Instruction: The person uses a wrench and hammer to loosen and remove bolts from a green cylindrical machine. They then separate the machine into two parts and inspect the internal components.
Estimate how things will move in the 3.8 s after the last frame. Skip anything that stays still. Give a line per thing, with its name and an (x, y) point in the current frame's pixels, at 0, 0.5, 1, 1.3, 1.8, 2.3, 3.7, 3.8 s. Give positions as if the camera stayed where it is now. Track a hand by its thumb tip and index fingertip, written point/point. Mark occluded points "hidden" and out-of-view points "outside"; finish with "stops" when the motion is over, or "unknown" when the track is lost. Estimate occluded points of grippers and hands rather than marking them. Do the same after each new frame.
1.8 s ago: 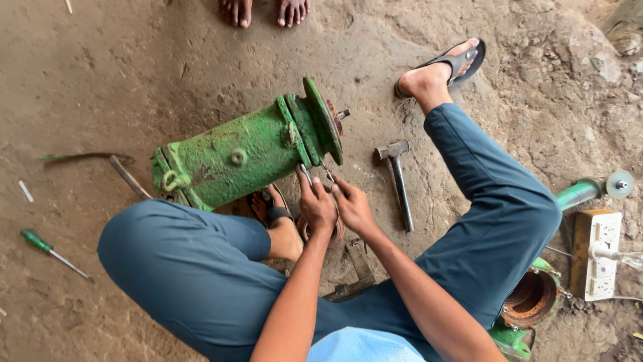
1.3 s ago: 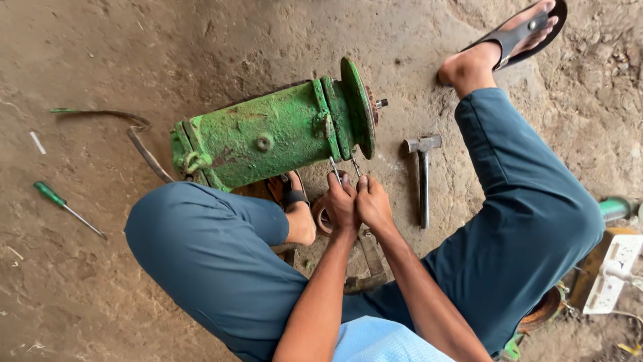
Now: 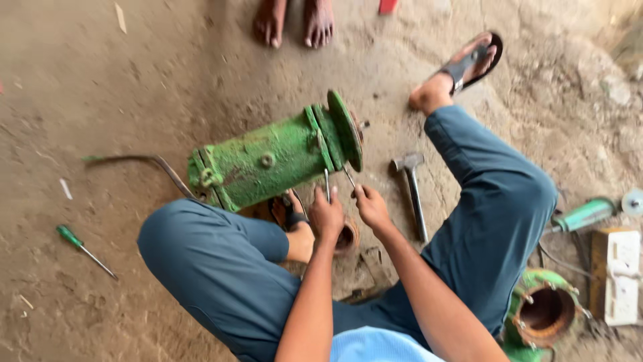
silver wrench: (328, 187) (304, 170) hidden hidden hidden hidden hidden hidden
dark wrench: (351, 180) (366, 186) (369, 184) (370, 153) (346, 109) (328, 109) hidden hidden
left hand: (335, 188)/(327, 191) (311, 178)/(307, 175) (295, 118)/(288, 114) (286, 119)/(289, 121) (305, 108)/(303, 120) (314, 91)/(312, 104) (305, 89)/(324, 99) (306, 81)/(320, 93)
right hand: (354, 180)/(351, 193) (364, 192)/(364, 191) (372, 193)/(376, 180) (378, 164)/(377, 159) (354, 116)/(351, 110) (333, 108)/(331, 106) (319, 60)/(316, 83) (313, 61)/(311, 79)

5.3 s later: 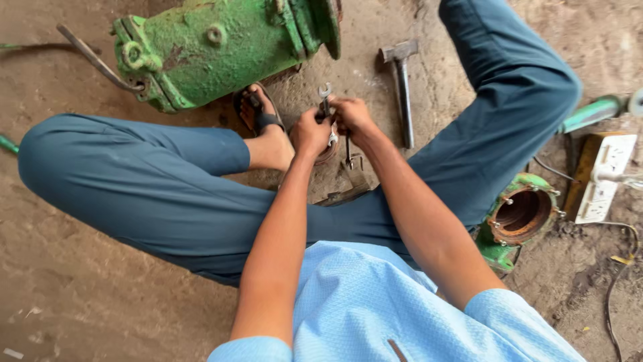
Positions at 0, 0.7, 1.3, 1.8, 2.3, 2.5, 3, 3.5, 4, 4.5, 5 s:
silver wrench: (328, 113) (295, 86) (297, 111) (298, 113) (299, 115) (299, 115) hidden hidden hidden (383, 133) (383, 133)
dark wrench: (348, 144) (360, 109) (364, 107) (352, 116) (320, 90) (319, 91) (310, 97) (312, 107) (325, 93) (360, 119) (360, 119)
left hand: (332, 114)/(325, 111) (302, 80)/(297, 73) (306, 80)/(307, 78) (297, 82)/(302, 80) (295, 87)/(297, 86) (296, 93)/(296, 88) (295, 98)/(297, 97) (302, 105)/(304, 106) (303, 82)/(299, 85) (337, 114)/(329, 107) (190, 61)/(184, 37)
right hand: (329, 89)/(324, 98) (364, 60)/(373, 65) (385, 63)/(389, 69) (349, 115)/(348, 110) (326, 97)/(323, 81) (320, 99)/(315, 79) (309, 97)/(308, 100) (311, 112)/(314, 114) (324, 107)/(326, 103) (363, 46)/(365, 53) (336, 26)/(328, 6)

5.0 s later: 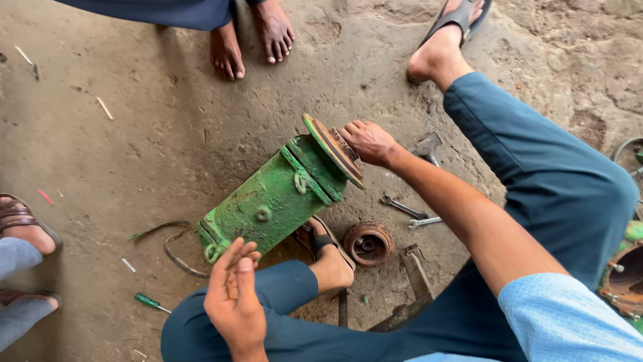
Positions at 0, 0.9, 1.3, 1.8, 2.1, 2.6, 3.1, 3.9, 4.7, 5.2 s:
green pump casing: (625, 277) (625, 277) (625, 277) (625, 277) outside (639, 268) (639, 269) (592, 268) (466, 242) (466, 242)
left hand: (244, 259)/(237, 238) (230, 281)/(237, 246) (251, 259)/(243, 232) (289, 214)/(290, 201) (258, 204)/(266, 193) (221, 158)/(228, 159) (268, 132)/(248, 127) (281, 138)/(274, 132) (296, 123)/(282, 122) (104, 246)/(133, 243)
right hand: (356, 141)/(344, 129) (382, 146)/(363, 137) (534, 140)/(531, 109) (530, 310)/(535, 309) (574, 289)/(576, 295) (590, 233)/(605, 254) (605, 234)/(590, 252) (546, 259)/(553, 264) (613, 229)/(599, 225) (549, 26)/(513, 39)

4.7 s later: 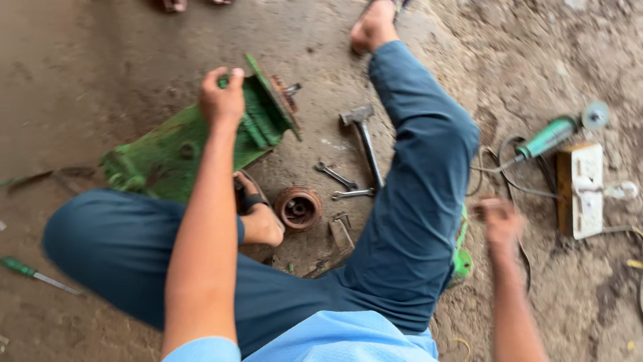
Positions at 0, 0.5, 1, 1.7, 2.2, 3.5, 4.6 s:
green cylindrical motor: (191, 149) (191, 149) (195, 134) (209, 140) (205, 141) stops
left hand: (237, 65)/(222, 64) outside/(6, 137) (134, 197)/(108, 202) (179, 192)/(149, 195) (155, 166)/(126, 159) (38, 198)/(41, 183) (103, 196)/(93, 170)
right hand: (495, 200)/(486, 197) outside/(440, 11) (270, 28)/(273, 22) (292, 16)/(313, 52) (328, 42)/(332, 78) (302, 230)/(301, 216) (338, 180)/(341, 176)

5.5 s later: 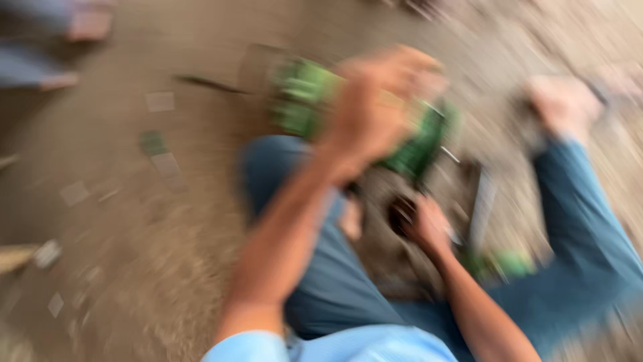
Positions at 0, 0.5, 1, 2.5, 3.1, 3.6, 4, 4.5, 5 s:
rusty round impeller: (405, 215) (399, 217) (393, 218) (391, 223) (466, 233) outside (633, 218) (566, 270) (566, 272)
left hand: (425, 76)/(432, 69) (420, 53)/(419, 40) (415, 82)/(410, 71) (408, 115)/(408, 99) (435, 111)/(435, 96) (375, 85)/(378, 85) (297, 89)/(305, 87) (446, 186)/(439, 185) (398, 204)/(395, 203)
right hand: (394, 214)/(407, 203) (396, 200)/(383, 184) (392, 225)/(396, 208) (393, 241)/(405, 216) (462, 245)/(455, 239) outside outside/(630, 226) (542, 261)/(588, 264) (558, 287)/(580, 285)

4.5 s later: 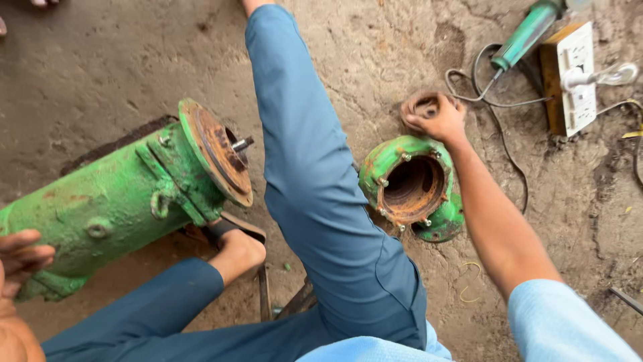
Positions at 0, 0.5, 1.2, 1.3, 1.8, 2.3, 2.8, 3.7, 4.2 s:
rusty round impeller: (426, 111) (429, 110) (409, 42) (387, 57) (389, 65) (383, 71) (383, 66) (440, 140) (505, 214)
left hand: (244, 200)/(245, 194) (246, 219)/(247, 213) (8, 261)/(17, 239) outside/(5, 239) outside outside/(1, 235) (10, 257)/(6, 236) (258, 225)/(252, 209) (472, 249)/(469, 169)
right hand: (406, 119)/(438, 89) (432, 128)/(446, 108) (395, 69)/(409, 59) (375, 83)/(386, 74) (379, 81)/(387, 75) (367, 93)/(390, 76) (371, 89)/(390, 75) (505, 129)/(469, 115) (598, 206)/(540, 169)

